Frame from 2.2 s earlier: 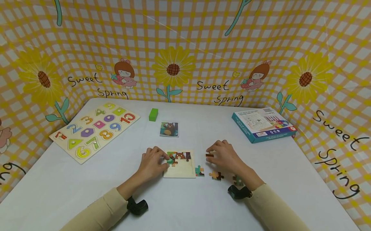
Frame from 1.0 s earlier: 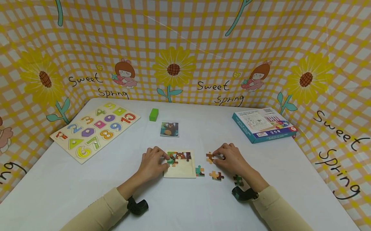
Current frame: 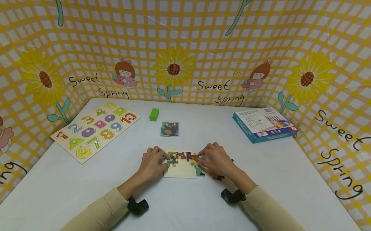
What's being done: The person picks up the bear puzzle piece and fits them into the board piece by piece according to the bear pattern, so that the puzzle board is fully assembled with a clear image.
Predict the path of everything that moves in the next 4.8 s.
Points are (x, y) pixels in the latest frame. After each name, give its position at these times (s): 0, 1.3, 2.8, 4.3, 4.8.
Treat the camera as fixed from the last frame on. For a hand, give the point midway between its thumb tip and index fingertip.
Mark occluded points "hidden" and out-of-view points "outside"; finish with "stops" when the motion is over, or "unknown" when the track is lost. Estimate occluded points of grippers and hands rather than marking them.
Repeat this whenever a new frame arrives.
brown bear chest puzzle piece: (195, 160) (180, 163) stops
left hand: (179, 162) (179, 162) (186, 162) stops
right hand: (208, 159) (193, 162) (193, 162) (233, 158) (238, 160)

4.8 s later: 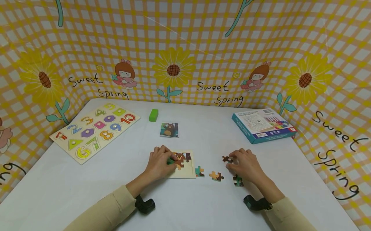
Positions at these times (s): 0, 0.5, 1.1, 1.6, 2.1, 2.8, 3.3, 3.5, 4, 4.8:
dark brown and teal bear arm puzzle piece: (228, 159) (228, 160) (226, 158) (208, 157) (193, 161) (188, 163) stops
left hand: (185, 162) (185, 162) (186, 162) (186, 162) (186, 162) (186, 162) (186, 162) (187, 161) (194, 162) (193, 162)
right hand: (237, 161) (241, 160) (239, 159) (222, 158) (207, 161) (201, 162) stops

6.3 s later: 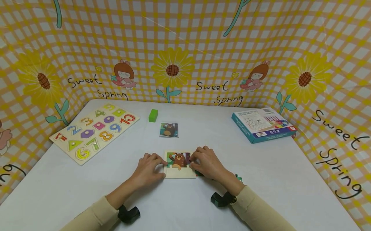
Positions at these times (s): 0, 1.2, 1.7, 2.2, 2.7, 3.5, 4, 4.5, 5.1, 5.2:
teal and orange corner puzzle piece: (198, 174) (199, 172) (199, 169) (184, 170) (173, 170) stops
right hand: (200, 162) (213, 172) (212, 170) (198, 169) (187, 170) stops

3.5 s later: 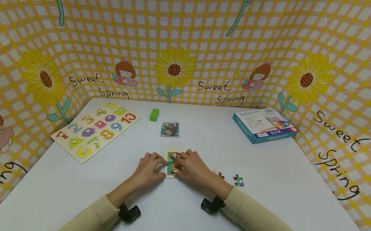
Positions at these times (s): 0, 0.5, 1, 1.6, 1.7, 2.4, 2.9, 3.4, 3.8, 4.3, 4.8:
orange and brown bear belly puzzle piece: (220, 175) (220, 175) (220, 175) (220, 175) (220, 175) (218, 175) (217, 175) (217, 175) (214, 173) (203, 170) (194, 167)
right hand: (185, 171) (185, 171) (185, 171) (186, 170) (187, 170) (218, 169) (229, 176) (230, 175) (226, 174) (215, 168) (208, 166)

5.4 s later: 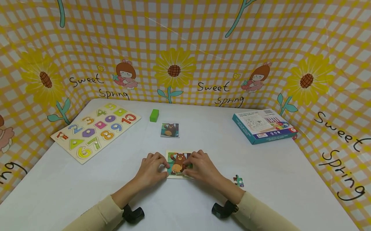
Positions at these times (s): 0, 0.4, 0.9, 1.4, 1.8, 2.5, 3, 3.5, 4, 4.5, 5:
right hand: (194, 168) (193, 169) (193, 171) (193, 171) (193, 171) (193, 171) (199, 169) (223, 168) (242, 177) (250, 181) (250, 182)

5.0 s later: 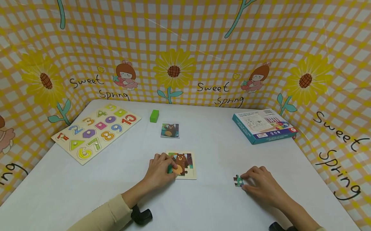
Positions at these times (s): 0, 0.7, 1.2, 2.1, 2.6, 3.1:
green and purple corner puzzle piece: (239, 181) (232, 177) (207, 172) (190, 170) stops
left hand: (186, 171) (186, 171) (186, 170) (186, 171) (187, 170) (195, 170)
right hand: (250, 181) (243, 178) (220, 172) (203, 171) stops

